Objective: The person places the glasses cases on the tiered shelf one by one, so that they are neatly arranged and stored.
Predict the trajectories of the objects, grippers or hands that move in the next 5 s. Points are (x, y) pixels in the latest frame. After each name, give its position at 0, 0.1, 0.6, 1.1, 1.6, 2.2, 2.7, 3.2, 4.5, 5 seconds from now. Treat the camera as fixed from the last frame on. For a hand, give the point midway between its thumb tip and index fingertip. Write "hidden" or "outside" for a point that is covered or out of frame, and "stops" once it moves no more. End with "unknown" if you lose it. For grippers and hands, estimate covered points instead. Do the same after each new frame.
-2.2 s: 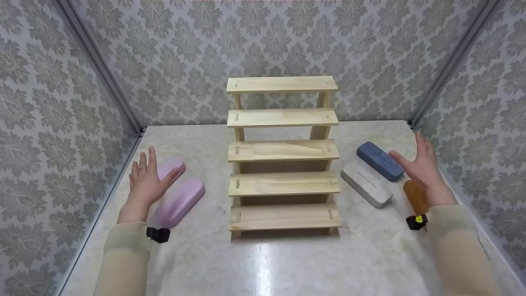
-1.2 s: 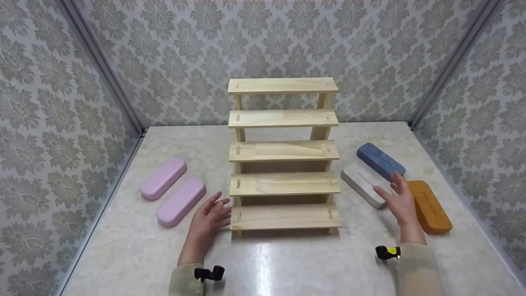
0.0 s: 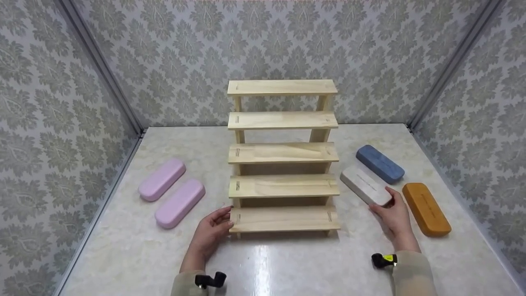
white glasses case: (366, 187) (367, 187) (369, 186) (376, 178) (389, 148) (380, 105) (350, 85) (323, 76) (286, 79) (284, 79)
right hand: (374, 194) (374, 194) (379, 189) (389, 183) (402, 156) (396, 113) (368, 89) (339, 75) (305, 75) (304, 75)

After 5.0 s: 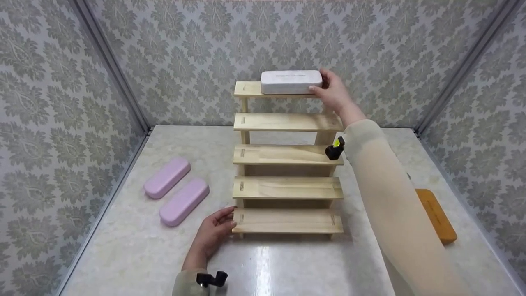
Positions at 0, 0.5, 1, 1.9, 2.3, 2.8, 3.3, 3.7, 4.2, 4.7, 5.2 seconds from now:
right hand: (311, 78) (311, 79) (311, 79) (332, 84) (356, 103) (388, 133) (427, 171) (447, 203) (438, 217) (435, 227) (440, 223)

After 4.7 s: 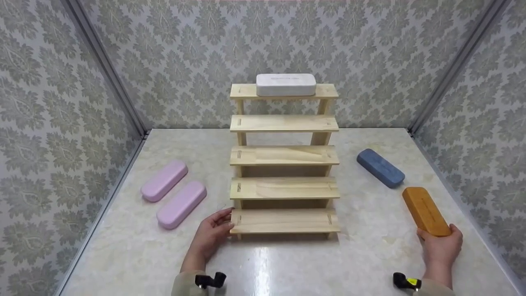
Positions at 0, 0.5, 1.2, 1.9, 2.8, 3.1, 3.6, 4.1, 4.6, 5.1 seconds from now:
orange glasses case: (427, 211) (429, 211) (431, 211) (433, 196) (427, 166) (417, 152) (395, 129) (357, 115) (321, 111) (296, 112)
right hand: (430, 224) (434, 220) (439, 218) (443, 208) (440, 178) (431, 163) (412, 139) (376, 120) (338, 111) (311, 109)

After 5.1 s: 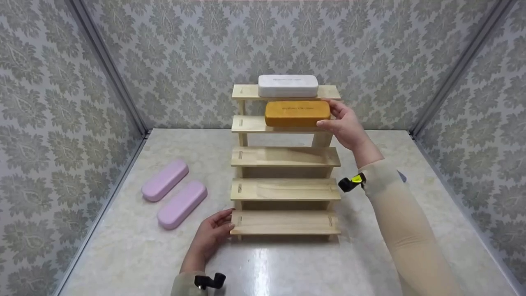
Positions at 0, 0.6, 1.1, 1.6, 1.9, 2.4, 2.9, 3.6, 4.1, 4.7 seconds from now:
orange glasses case: (298, 113) (286, 116) stops
right hand: (313, 110) (302, 111) (301, 114) (302, 115) (302, 115) (306, 116) (321, 116) (358, 124) (383, 138) (397, 156)

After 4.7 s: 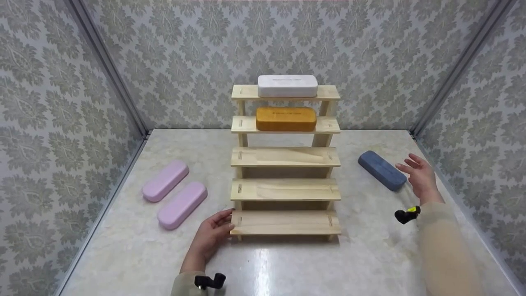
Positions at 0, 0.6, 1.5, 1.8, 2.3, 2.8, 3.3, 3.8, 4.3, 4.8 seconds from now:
blue glasses case: (382, 170) (382, 170) (384, 168) (384, 167) (391, 169) (401, 161) (403, 150) (397, 143) (378, 142) (353, 144)
right hand: (397, 156) (394, 171) unknown

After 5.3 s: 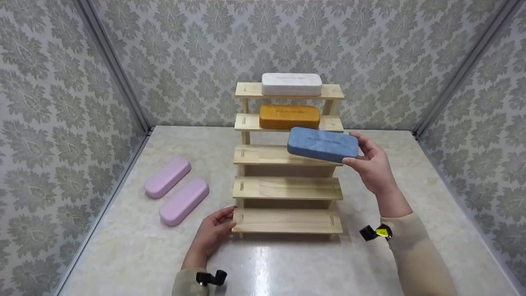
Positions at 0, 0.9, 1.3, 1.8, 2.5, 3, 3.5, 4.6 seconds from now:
blue glasses case: (323, 146) (289, 149) stops
right hand: (340, 145) (305, 145) (305, 145) (306, 147) (307, 147) (312, 149) (336, 159) (336, 202)

